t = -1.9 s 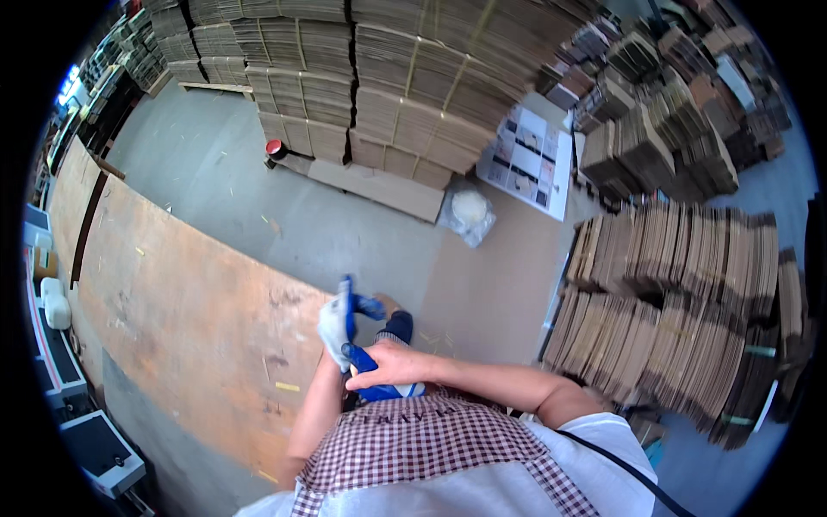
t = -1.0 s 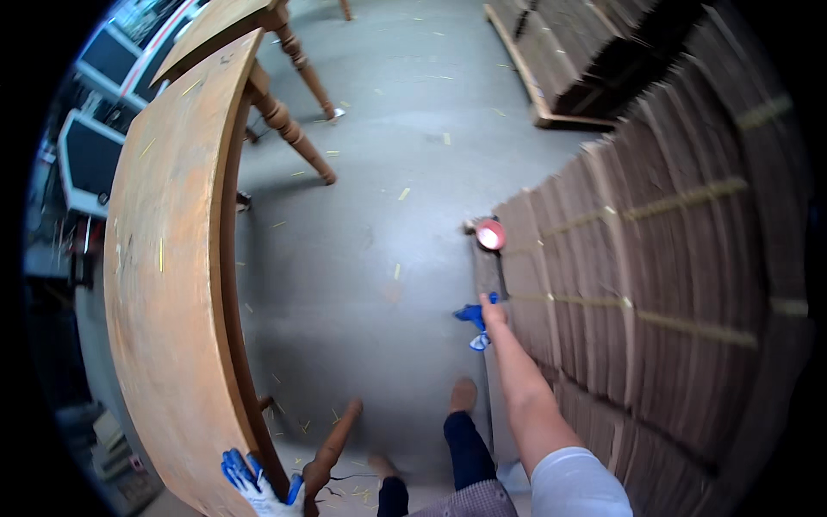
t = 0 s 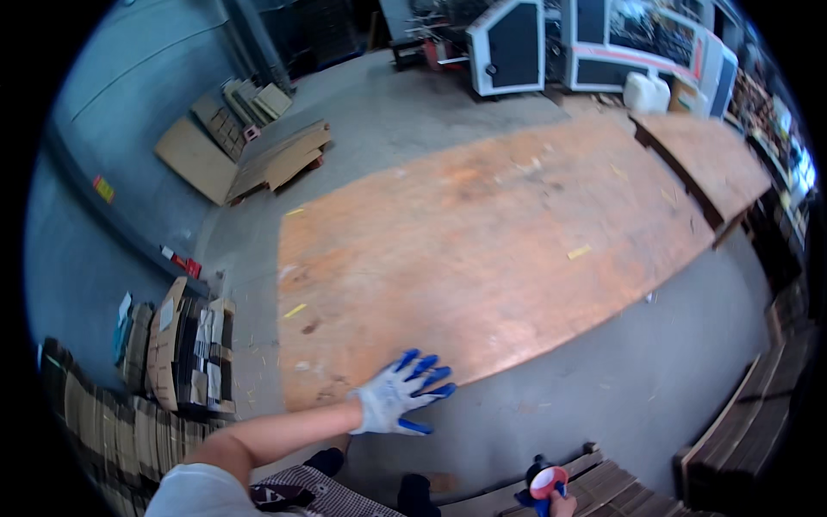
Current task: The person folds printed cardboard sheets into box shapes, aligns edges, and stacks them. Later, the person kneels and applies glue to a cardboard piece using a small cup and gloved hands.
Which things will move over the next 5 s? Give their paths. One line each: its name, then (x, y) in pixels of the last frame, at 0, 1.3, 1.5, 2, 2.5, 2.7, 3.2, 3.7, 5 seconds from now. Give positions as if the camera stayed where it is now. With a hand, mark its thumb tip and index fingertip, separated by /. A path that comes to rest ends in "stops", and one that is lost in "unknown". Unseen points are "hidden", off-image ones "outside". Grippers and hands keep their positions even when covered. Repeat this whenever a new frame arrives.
black mug with orange-red interior: (545, 480) (381, 386) (372, 355) stops
left hand: (436, 429)/(458, 384) (141, 416)/(146, 414) (126, 390)/(128, 386) (140, 410)/(147, 412) (147, 435)/(151, 439) (127, 433)/(136, 440) (153, 439)/(155, 441) (146, 430)/(154, 434) (125, 405)/(129, 399)
right hand: (559, 488)/(561, 488) (138, 385)/(154, 390) (133, 384)/(161, 372) (133, 402)/(147, 401) (157, 440)/(171, 442) (156, 443)/(174, 448) (112, 420)/(114, 414) (162, 450)/(169, 447) (164, 350)/(158, 343)

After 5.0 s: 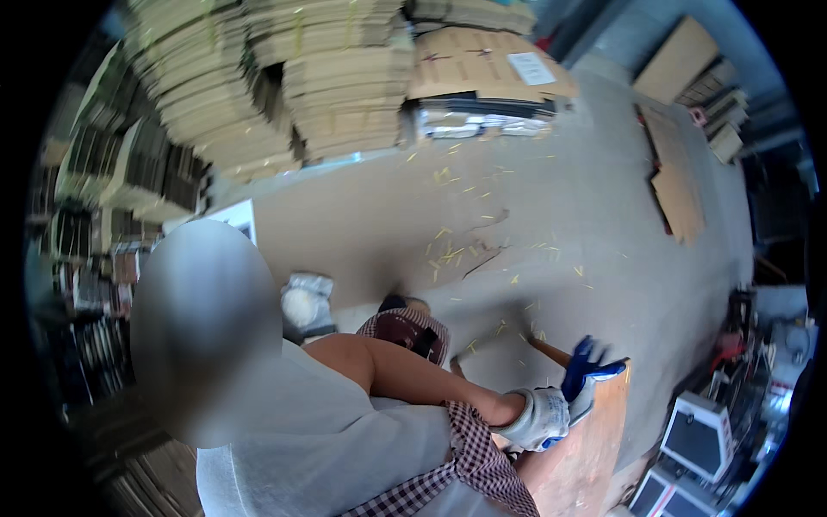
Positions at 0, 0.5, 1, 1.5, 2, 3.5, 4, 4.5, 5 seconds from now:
black mug with orange-red interior: (534, 443) (534, 443) (534, 443) (534, 443) (529, 439) (677, 120) (700, 133) (680, 117) (661, 92)
left hand: (537, 440)/(543, 428) (488, 441)/(487, 432) (531, 475)/(533, 466) (575, 460)/(583, 449) (565, 450)/(565, 444) (702, 97)/(698, 96) (713, 115)/(712, 114) (687, 105)/(685, 105) (669, 94)/(667, 93)
right hand: (586, 369)/(597, 347) (528, 334)/(528, 310) (598, 393)/(598, 372) (625, 484)/(630, 471) (585, 471)/(585, 470) (716, 107)/(709, 98) (714, 115)/(712, 115) (702, 111)/(699, 109) (697, 119)/(695, 119)

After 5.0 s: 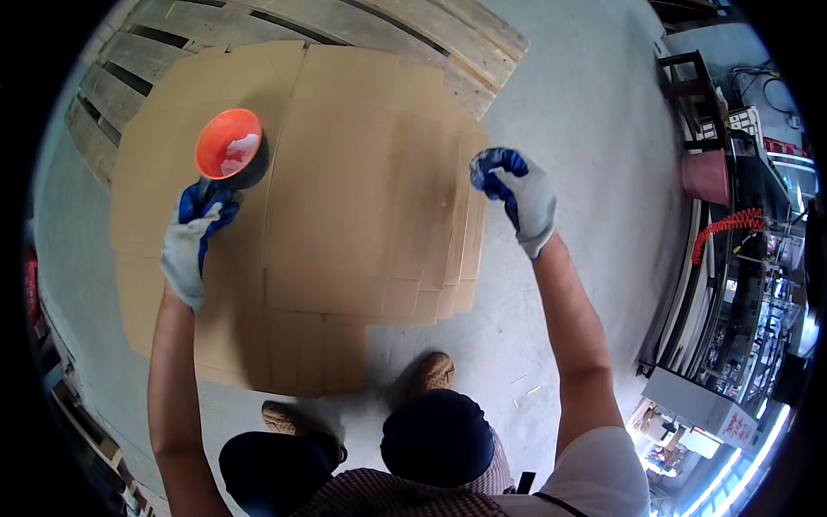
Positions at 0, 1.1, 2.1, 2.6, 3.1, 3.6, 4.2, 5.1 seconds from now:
right hand: (495, 166)/(484, 160) (461, 174)/(452, 165) (480, 212)/(464, 206) (239, 175)/(240, 145) (422, 171)/(444, 131) (384, 196)/(407, 147) (427, 252)/(453, 204) (366, 225)/(377, 168)

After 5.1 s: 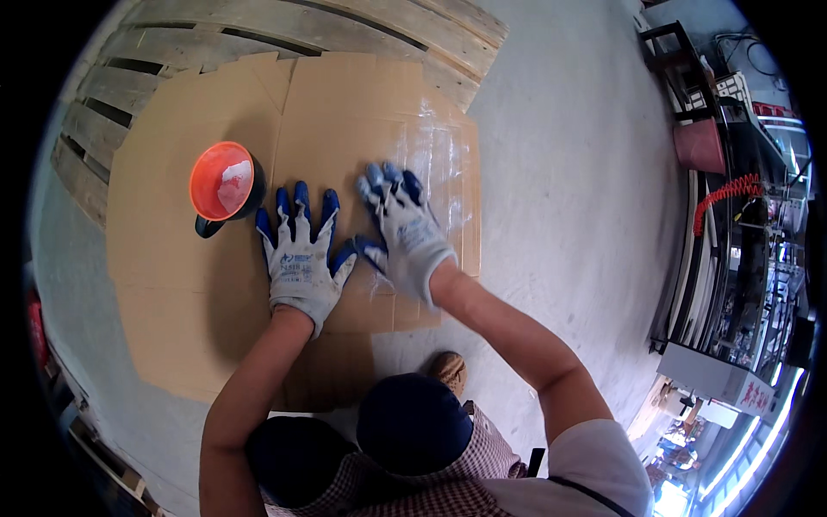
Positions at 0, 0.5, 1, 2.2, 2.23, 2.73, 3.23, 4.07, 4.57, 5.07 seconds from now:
fanned stack of flat brown cardboard sheets: (292, 217) (292, 217) (292, 217) (299, 220) (299, 221) (294, 220) (294, 220) (294, 220) (294, 220) (321, 214)
right hand: (363, 238)/(368, 178) (439, 202)/(465, 156) (451, 236)/(481, 200) (478, 256)/(472, 251) (477, 256)/(480, 245) (430, 238)/(468, 194) (419, 218)/(458, 171) (428, 191)/(458, 150) (432, 297)/(457, 245) (461, 260)/(489, 226)

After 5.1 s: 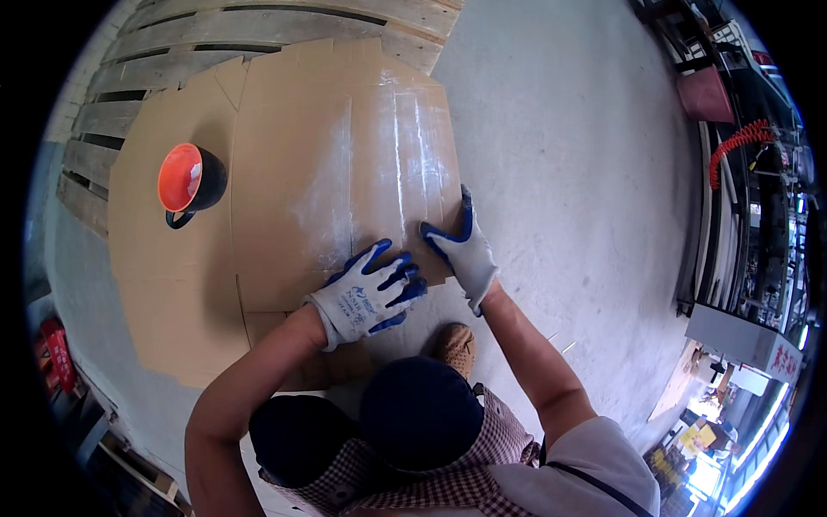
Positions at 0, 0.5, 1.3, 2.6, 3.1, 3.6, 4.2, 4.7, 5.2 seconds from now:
fanned stack of flat brown cardboard sheets: (289, 196) (292, 197) (280, 191) (291, 189) (283, 175) (283, 170) (285, 184) (272, 199) (275, 195)
left hand: (398, 309)/(415, 283) (403, 295)/(419, 283) (388, 299)/(399, 276) (419, 282)/(438, 272) (401, 271)/(411, 257) (406, 276)/(418, 262) (404, 280)/(415, 268) stops
right hand: (430, 224)/(461, 188) (427, 229)/(462, 192) (392, 218)/(412, 162) (434, 222)/(440, 205) (389, 200)/(399, 147) (397, 115)/(417, 75) (415, 172)/(425, 129) (439, 199)/(436, 192) (449, 232)/(436, 230)

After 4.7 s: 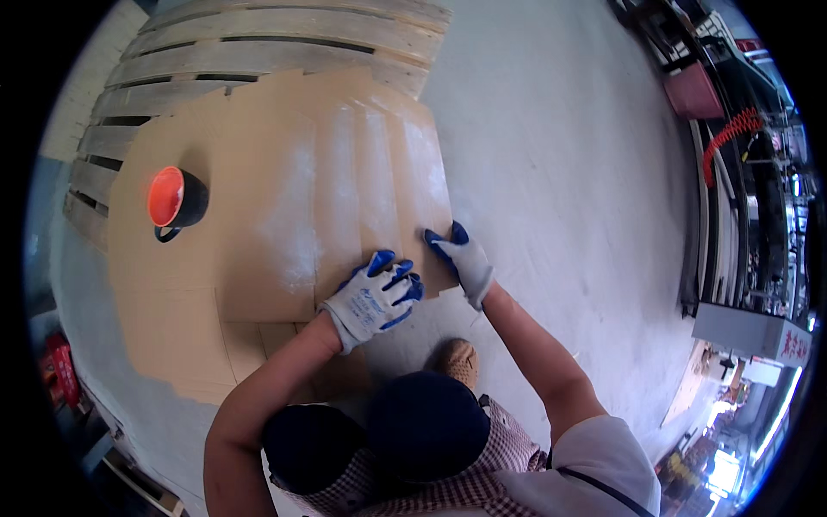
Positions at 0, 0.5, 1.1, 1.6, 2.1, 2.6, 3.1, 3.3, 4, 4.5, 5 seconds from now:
left hand: (402, 307)/(413, 293) (403, 303)/(417, 290) (405, 308)/(418, 294) (411, 307)/(423, 293) (412, 303)/(425, 289) (409, 306)/(417, 296) (404, 310)/(417, 295) (411, 314)/(421, 302) (352, 339)/(351, 314) (252, 276)/(235, 235) (252, 271)/(236, 229)
right hand: (441, 224)/(438, 217) (450, 256)/(438, 254) (466, 255)/(453, 247) (448, 218)/(445, 185) (452, 268)/(457, 236) (411, 219)/(418, 172) (383, 234)/(400, 174) (313, 158)/(324, 110) (347, 300)/(334, 246) (304, 327)/(297, 275) (409, 276)/(442, 234)

